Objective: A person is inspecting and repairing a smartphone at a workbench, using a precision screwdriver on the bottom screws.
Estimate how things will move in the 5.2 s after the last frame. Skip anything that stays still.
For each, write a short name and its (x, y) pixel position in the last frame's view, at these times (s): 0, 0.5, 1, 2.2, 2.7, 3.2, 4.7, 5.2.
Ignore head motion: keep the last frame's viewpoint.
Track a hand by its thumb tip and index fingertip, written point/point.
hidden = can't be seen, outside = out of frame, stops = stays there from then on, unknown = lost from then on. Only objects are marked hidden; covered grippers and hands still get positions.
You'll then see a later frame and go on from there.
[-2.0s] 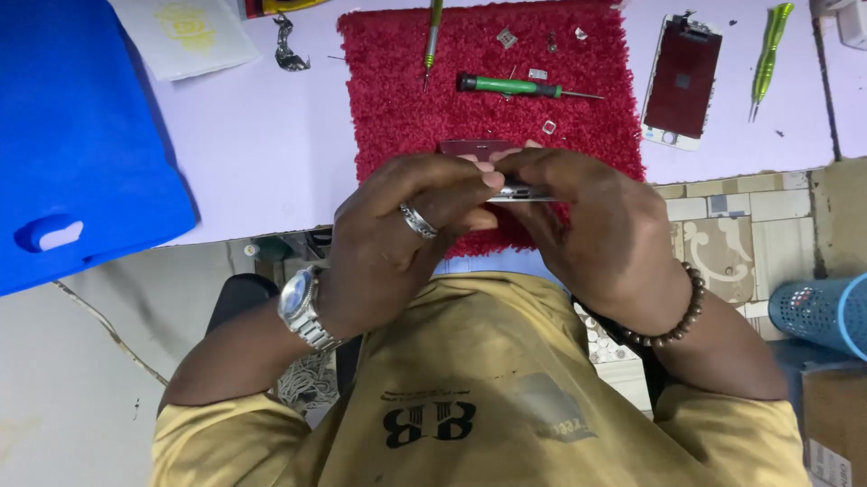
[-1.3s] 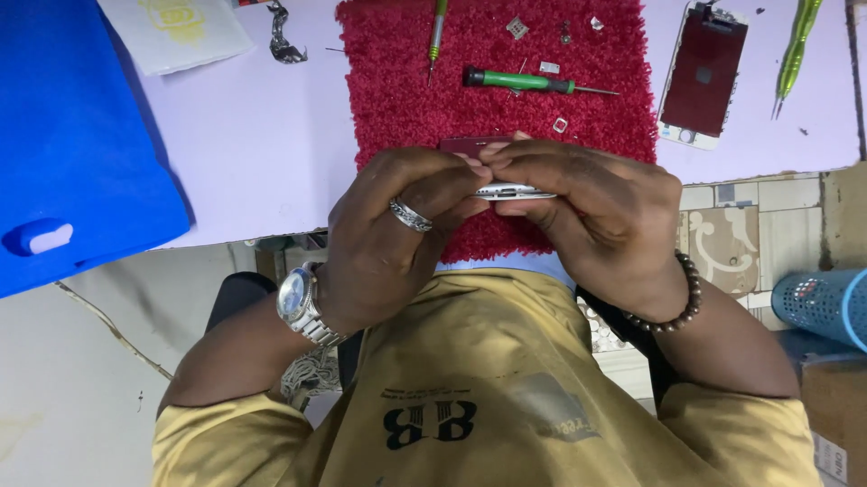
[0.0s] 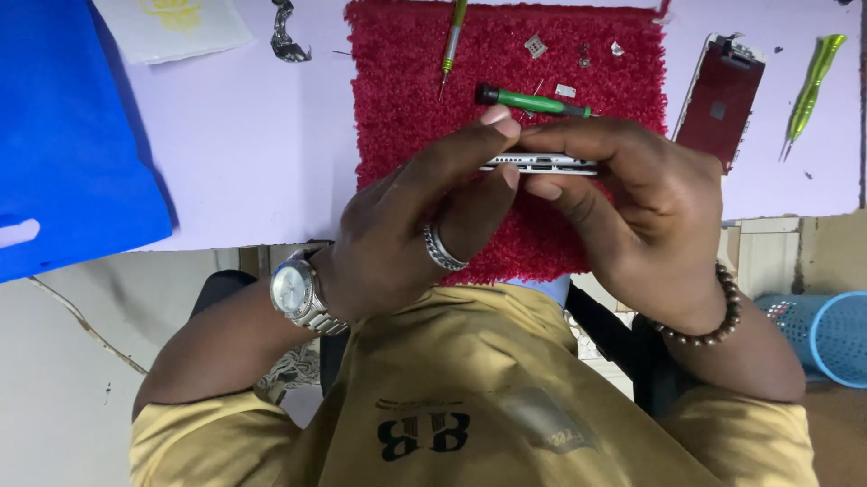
white and silver smartphone: (531, 164) (461, 115) (476, 145) (500, 149) (500, 150) (500, 143) (512, 160) (505, 152)
left hand: (500, 193)/(502, 136) (431, 117)/(395, 95) (433, 134)/(446, 109) (445, 161)/(442, 134) (508, 264)/(459, 97) (498, 273)/(447, 90) (504, 303)/(463, 102) (506, 293)/(460, 98)
right hand: (531, 180)/(534, 141) (483, 153)/(487, 116) (519, 168)/(516, 149) (525, 156)/(544, 128) (476, 77)/(465, 71) outside/(606, 67) (531, 227)/(628, 21) (494, 273)/(615, 34)

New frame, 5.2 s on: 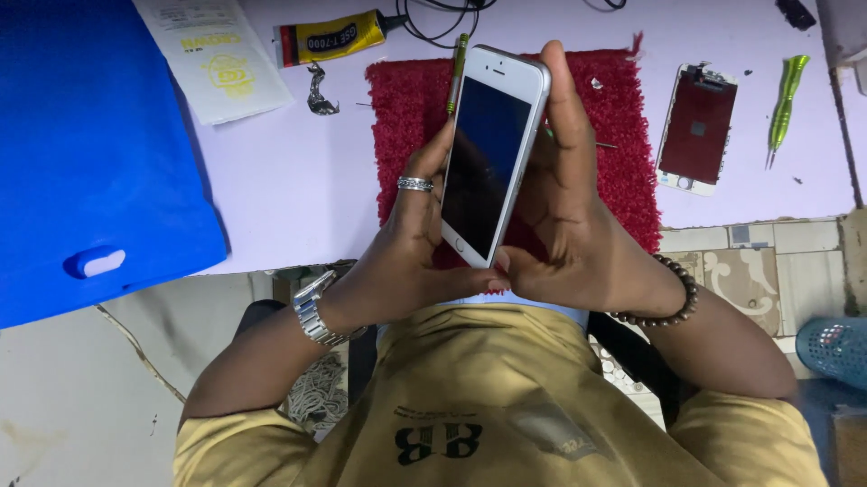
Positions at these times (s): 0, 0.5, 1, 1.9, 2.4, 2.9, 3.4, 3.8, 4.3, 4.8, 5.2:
white and silver smartphone: (489, 158) (496, 167) (502, 170) (507, 175) (501, 168) (505, 176) (455, 138) (511, 157) (492, 208) (477, 212) (473, 212)
left hand: (503, 282)/(452, 121) (506, 288)/(449, 130) (509, 287)/(455, 134) (507, 283)/(463, 137) (504, 263)/(446, 134) (499, 264)/(455, 138) (486, 224)/(401, 129) (460, 229)/(452, 159) (456, 256)/(440, 134) (435, 210)/(415, 140) (426, 209)/(403, 138)
right hand: (485, 255)/(562, 60) (497, 233)/(564, 77) (520, 211)/(572, 98) (553, 184)/(564, 86) (564, 154)/(550, 85) (574, 159)/(572, 119) (457, 211)/(514, 82) (485, 236)/(522, 90) (513, 249)/(473, 164) (526, 259)/(481, 208) (527, 255)/(487, 212)

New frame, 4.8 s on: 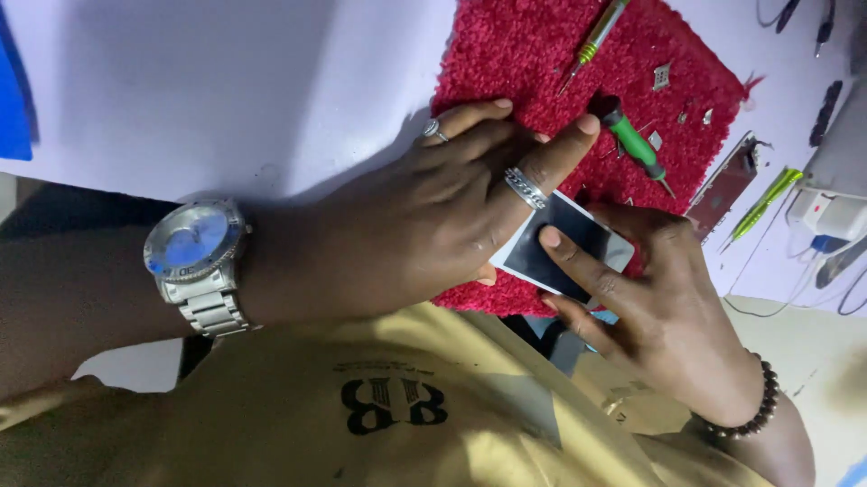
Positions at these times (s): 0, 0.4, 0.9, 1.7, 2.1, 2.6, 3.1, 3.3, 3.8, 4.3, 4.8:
white and silver smartphone: (562, 249) (567, 254) (563, 253) (557, 251) (552, 245) (547, 240) (548, 245) stops
left hand: (501, 211)/(583, 126) (499, 214)/(575, 115) (498, 215)/(567, 112) (494, 197)/(558, 110) (482, 200)/(555, 108) (485, 199)/(559, 117) (499, 203)/(563, 125) (510, 207)/(565, 130) (511, 216)/(565, 140) (499, 209)/(571, 127) (504, 197)/(567, 119)
right hand: (555, 298)/(555, 233) (567, 304)/(559, 240) (573, 298)/(558, 238) (563, 300)/(551, 240) (550, 296)/(545, 235) (551, 295)/(544, 234) (550, 294)/(541, 231) (545, 297)/(539, 233) (538, 291)/(538, 232) (534, 291)/(564, 216) (543, 298)/(577, 212)

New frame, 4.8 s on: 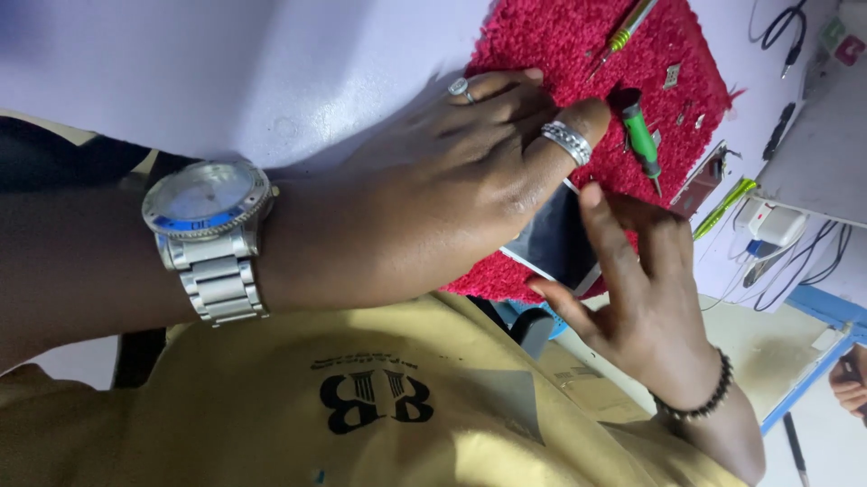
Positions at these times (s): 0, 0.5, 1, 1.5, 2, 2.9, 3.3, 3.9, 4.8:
white and silver smartphone: (553, 235) (557, 232) (557, 233) (562, 237) (557, 238) (548, 232) (545, 233) (556, 248) (601, 306)
left hand: (527, 179)/(616, 101) (515, 188)/(596, 95) (506, 177)/(591, 93) (517, 183)/(594, 107) (544, 190)/(559, 148) (526, 185)/(527, 187) (506, 186)/(508, 200) (514, 211)/(575, 157) (597, 320)/(611, 279)
right hand: (537, 286)/(583, 201) (556, 286)/(569, 228) (559, 286)/(563, 230) (556, 286)/(559, 227) (545, 285)/(555, 226) (523, 283)/(537, 230) (525, 286)/(529, 233) (523, 272)/(535, 234) (548, 311)/(563, 307)

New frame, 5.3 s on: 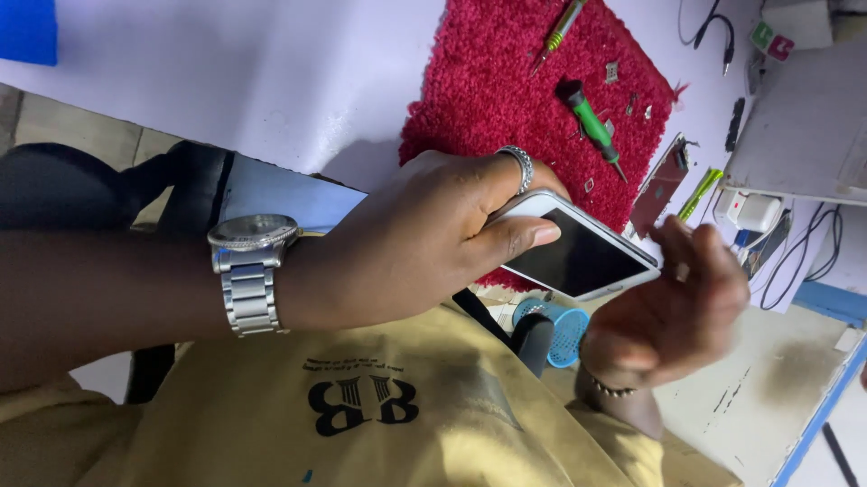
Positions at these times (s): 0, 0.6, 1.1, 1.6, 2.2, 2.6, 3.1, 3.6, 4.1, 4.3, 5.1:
white and silver smartphone: (569, 249) (569, 264) (562, 269) (550, 239) (536, 246) (537, 255) (538, 260) (535, 265) (525, 257) stops
left hand: (553, 231)/(558, 216) (548, 241)/(558, 227) (540, 235)/(568, 219) (535, 209)/(559, 191) (543, 245)/(544, 207) (537, 253)/(541, 223) (531, 257)/(542, 228) (524, 261)/(535, 231) (507, 253)/(512, 218) (500, 248)/(503, 209) (499, 244)/(499, 209)
right hand: (632, 336)/(700, 273) (665, 303)/(646, 266) (641, 333)/(530, 265) (595, 289)/(633, 276) (581, 306)/(598, 300) (580, 315)/(590, 290) (566, 309)/(550, 262) (567, 312)/(543, 272) (580, 326)/(543, 266) (599, 333)/(555, 254) (592, 326)/(552, 264)

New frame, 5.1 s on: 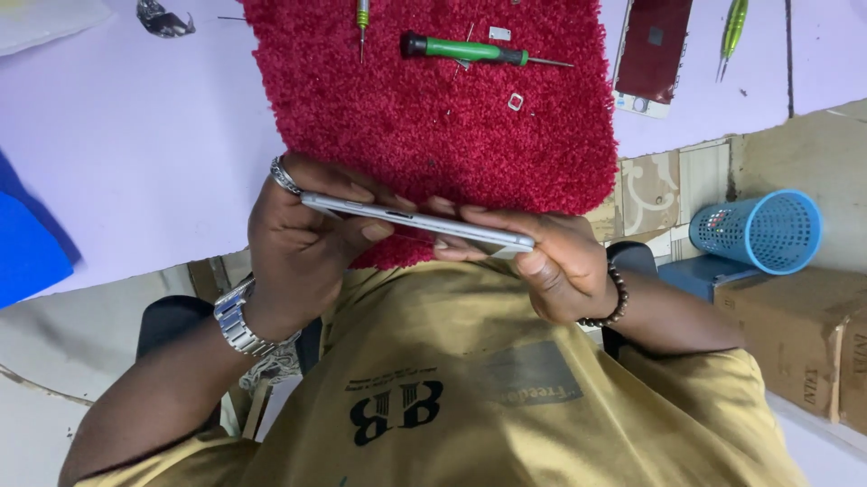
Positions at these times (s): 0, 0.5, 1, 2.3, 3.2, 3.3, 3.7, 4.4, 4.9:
white and silver smartphone: (417, 225) (449, 230) (445, 224) (516, 193) (446, 159) (464, 171) (473, 188) (483, 191) (464, 190)
left hand: (390, 224)/(354, 199) (414, 239)/(395, 221) (409, 228)/(411, 214) (475, 216)/(476, 174) (421, 171)/(441, 118) (419, 183)/(455, 139) (381, 191)/(466, 169) (527, 249)/(548, 161) (499, 250)/(523, 177)
right hand: (522, 258)/(470, 212) (519, 242)/(504, 212) (508, 233)/(493, 213) (494, 230)/(525, 177) (470, 191)/(472, 145) (476, 186)/(482, 151) (495, 194)/(499, 165) (495, 162)/(476, 139) (490, 197)/(492, 159)

